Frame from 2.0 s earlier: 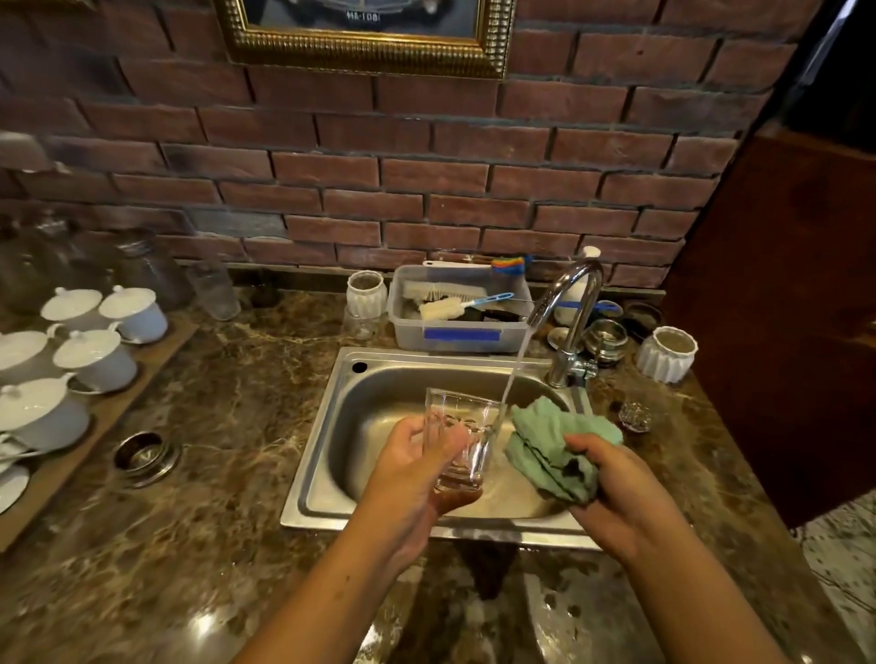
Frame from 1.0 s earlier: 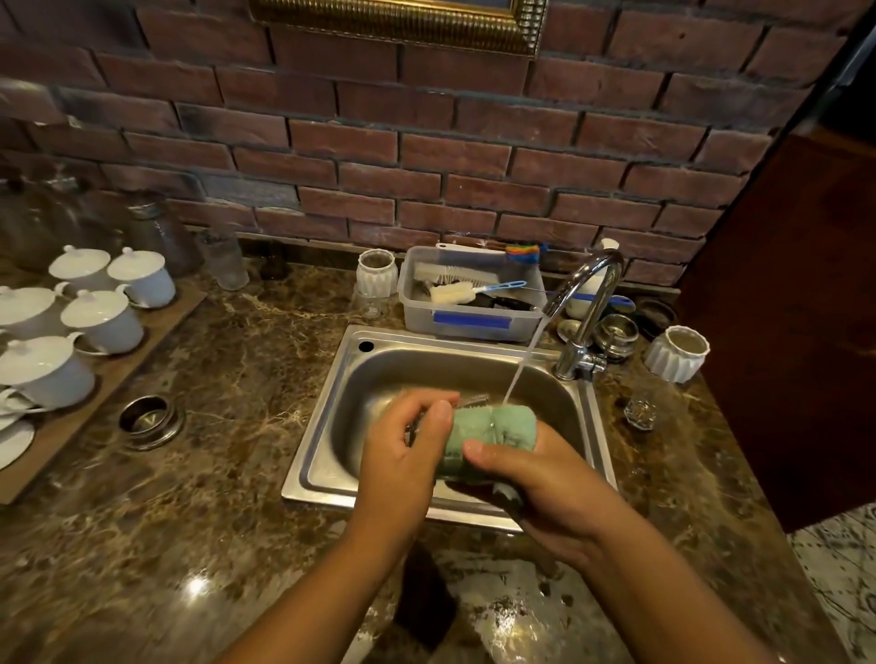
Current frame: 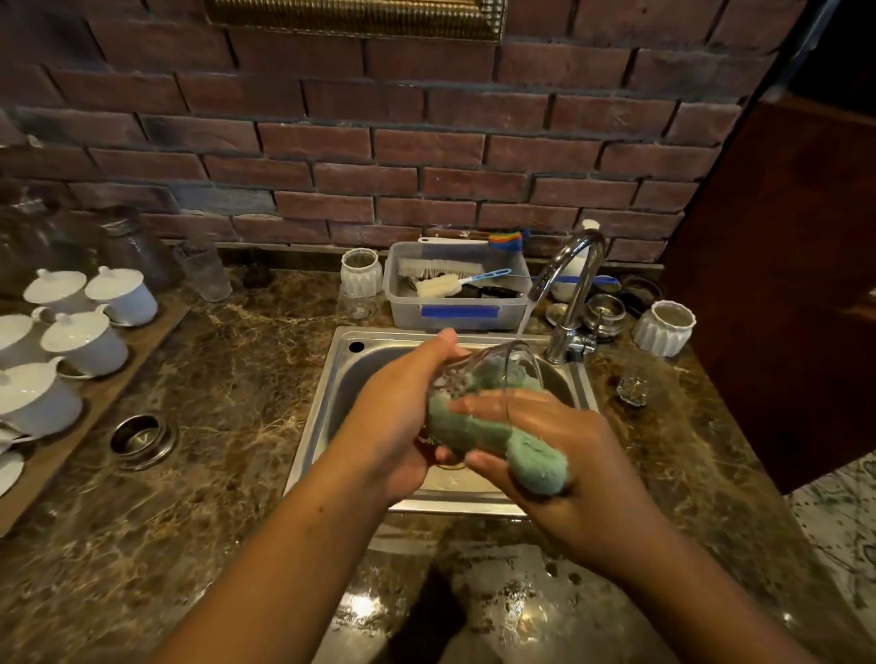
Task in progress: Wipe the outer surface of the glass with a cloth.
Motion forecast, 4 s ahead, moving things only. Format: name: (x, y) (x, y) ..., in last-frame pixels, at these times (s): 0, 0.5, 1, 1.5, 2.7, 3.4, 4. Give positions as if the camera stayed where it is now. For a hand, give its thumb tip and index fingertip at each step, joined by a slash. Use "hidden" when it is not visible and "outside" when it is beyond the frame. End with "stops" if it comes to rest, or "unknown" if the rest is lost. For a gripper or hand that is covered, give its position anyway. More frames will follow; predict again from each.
clear drinking glass: (479, 400) (513, 374) (521, 359) (494, 375) (463, 466) (415, 446) (255, 492)
green cloth: (504, 435) (551, 402) (570, 402) (551, 456) (510, 457) (521, 434) (340, 511)
left hand: (452, 334)/(475, 359) (474, 324)/(504, 344) (483, 323)/(509, 331) (483, 295)/(510, 335) (519, 464)/(510, 444) (456, 491)/(417, 408) (303, 538)/(282, 461)
right hand: (464, 448)/(452, 414) (499, 413)/(486, 384) (515, 414)/(490, 368) (480, 433)/(466, 405) (502, 498)/(477, 472) (512, 424)/(505, 419) (332, 487)/(324, 488)

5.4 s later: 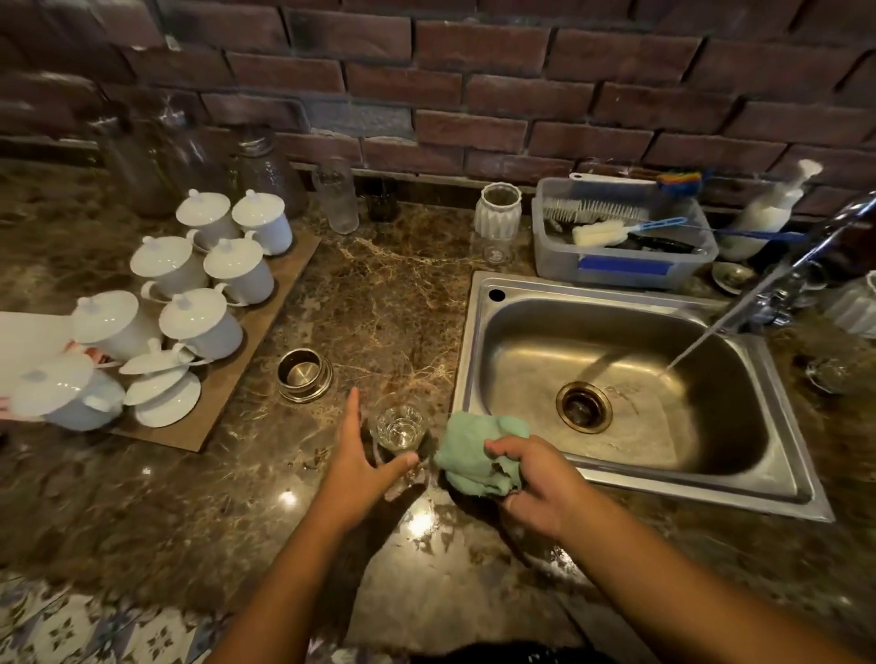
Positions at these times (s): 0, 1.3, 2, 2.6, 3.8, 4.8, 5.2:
clear drinking glass: (835, 372) (835, 372) (850, 369) outside outside outside outside
green cloth: (479, 453) outside outside outside outside outside outside
left hand: (418, 456)/(357, 385) outside (865, 382)/outside outside outside outside outside
right hand: (483, 453)/(479, 439) outside outside outside outside outside outside

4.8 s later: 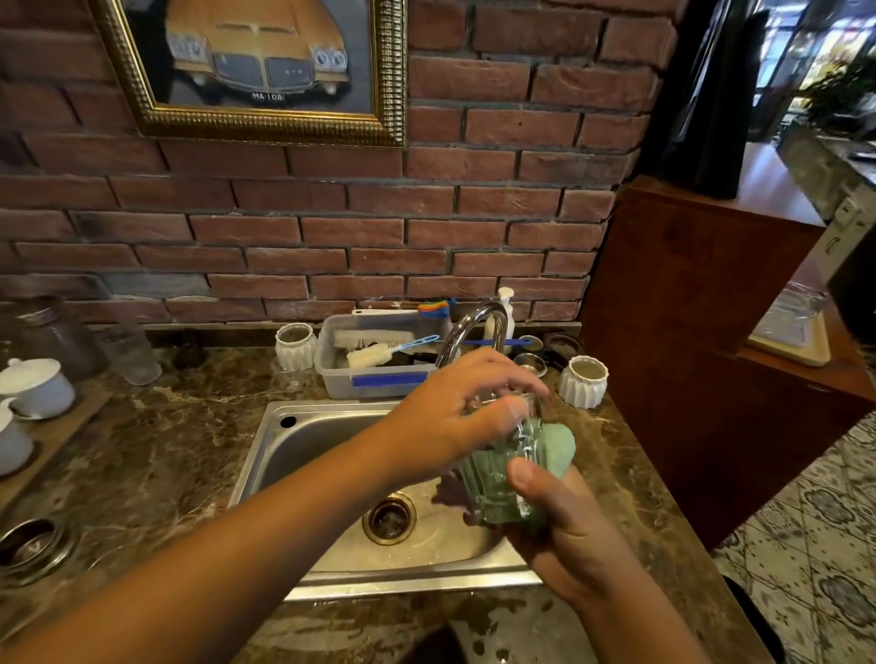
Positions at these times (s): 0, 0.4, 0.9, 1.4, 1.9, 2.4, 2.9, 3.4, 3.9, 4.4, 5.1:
clear drinking glass: (501, 459) (510, 428) (520, 461) (502, 420) (512, 455) (498, 414) (489, 432) (463, 407) (450, 407) (452, 441) (389, 503)
green cloth: (545, 459) (551, 411) (538, 466) (547, 399) (535, 455) (545, 400) (532, 434) (532, 391) (498, 482) (508, 355) (422, 488)
left hand: (525, 396)/(547, 393) (536, 369)/(531, 375) (538, 391)/(565, 380) (529, 366)/(524, 372) (532, 388)/(553, 375) (525, 373)/(526, 368) (508, 374)/(524, 352) (492, 392)/(451, 364) (494, 429)/(436, 357) (490, 488)/(447, 402) (431, 523)/(432, 452)
right hand: (496, 485)/(485, 415) (467, 465)/(517, 374) (549, 476)/(484, 440) (463, 456)/(514, 361) (525, 456)/(469, 424) (456, 465)/(496, 365) (487, 466)/(470, 397) (473, 406)/(498, 365) (506, 423)/(449, 417) (488, 404)/(480, 360) (420, 540)/(395, 518)

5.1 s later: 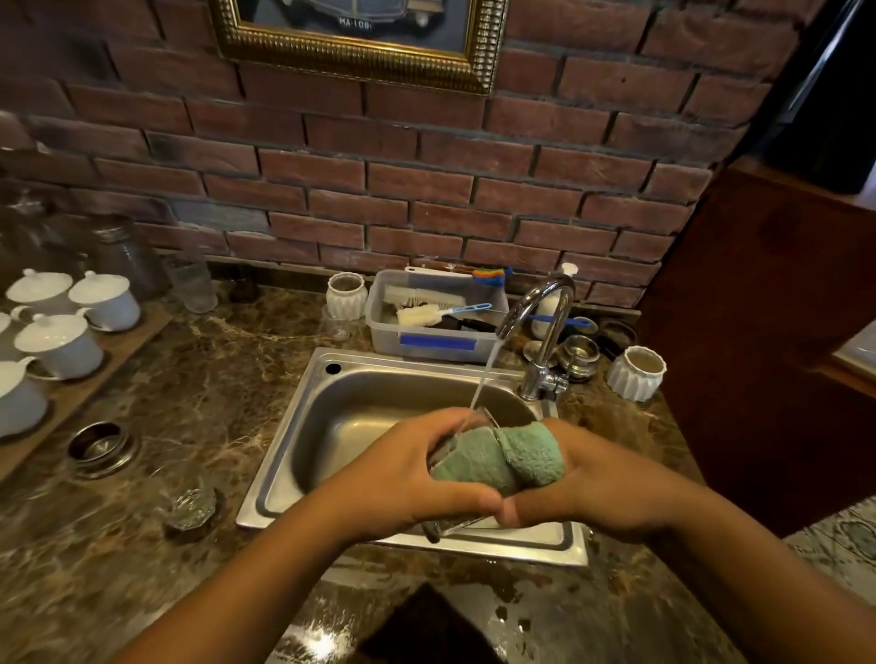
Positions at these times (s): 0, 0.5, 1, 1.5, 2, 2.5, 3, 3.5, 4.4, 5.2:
clear drinking glass: (465, 468) (458, 459) (444, 454) (459, 428) (473, 433) (470, 403) (464, 434) (477, 442) (344, 526) (275, 536)
green cloth: (500, 459) (470, 484) (458, 483) (482, 438) (502, 438) (497, 415) (477, 467) (497, 453) (419, 453) (357, 569)
left hand: (503, 495)/(503, 423) (436, 410)/(450, 427) (431, 400)/(447, 422) (426, 379)/(453, 393) (454, 401)/(472, 398) (435, 343)/(458, 366) (450, 380)/(468, 411) (462, 389)/(486, 411) (341, 490)/(374, 492) (291, 571)/(264, 510)
right hand: (490, 510)/(471, 485) (440, 512)/(424, 494) (433, 504)/(424, 483) (432, 452)/(428, 424) (472, 438)/(446, 397) (440, 438)/(437, 396) (429, 486)/(432, 465) (457, 465)/(453, 472) (412, 445)/(406, 428) (348, 561)/(338, 553)

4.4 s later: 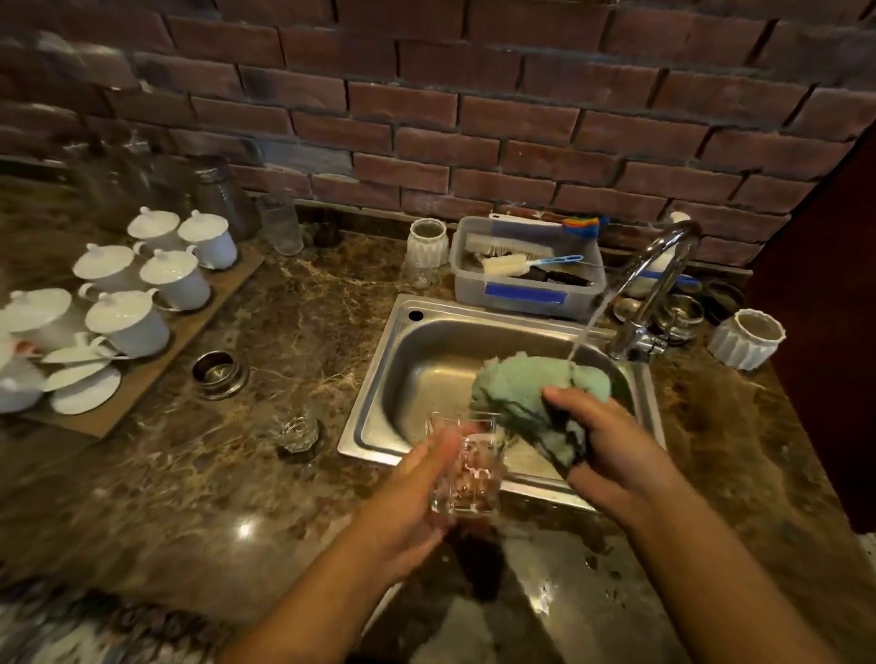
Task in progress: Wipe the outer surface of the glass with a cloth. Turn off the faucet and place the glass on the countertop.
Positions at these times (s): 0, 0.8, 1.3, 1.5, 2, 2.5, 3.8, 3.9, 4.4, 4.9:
clear drinking glass: (465, 464) (375, 466) (366, 474) stops
green cloth: (539, 401) (457, 504) (467, 520) (484, 560) (514, 566) (525, 577) stops
left hand: (472, 429)/(490, 434) (392, 499)/(365, 442) (443, 511)/(437, 465) (489, 538)/(492, 531) (499, 551)/(493, 536) (551, 521)/(542, 476) (586, 501)/(546, 490) (586, 500)/(546, 491) (589, 496)/(549, 490) (453, 402)/(460, 401)
right hand: (539, 392)/(522, 375) (454, 497)/(442, 488) (479, 549)/(453, 521) (514, 568)/(470, 529) (531, 559)/(538, 553) (569, 545)/(586, 555) (652, 340)/(669, 320) (652, 340)/(669, 320) (638, 371)/(663, 346) (485, 418)/(473, 412)

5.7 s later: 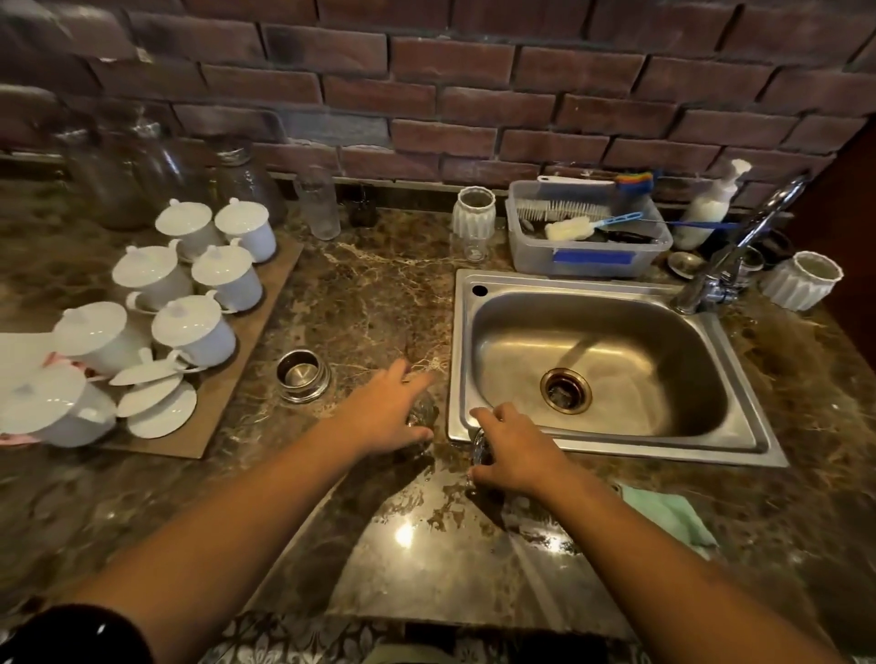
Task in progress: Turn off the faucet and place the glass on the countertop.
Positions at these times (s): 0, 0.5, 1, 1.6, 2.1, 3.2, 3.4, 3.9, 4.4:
clear drinking glass: (416, 415) (417, 419) (431, 377) (328, 433) outside outside outside outside outside
clear drinking glass: (483, 452) (487, 453) (549, 402) (459, 387) (275, 554) outside outside outside outside
left hand: (430, 435)/(434, 373) (415, 440)/(438, 388) (443, 401)/(453, 353) (363, 454)/(336, 394) outside outside outside outside outside
right hand: (468, 472)/(472, 416) (480, 476)/(479, 425) (538, 427)/(532, 370) (451, 426)/(433, 366) (285, 615)/(231, 551) outside outside outside outside

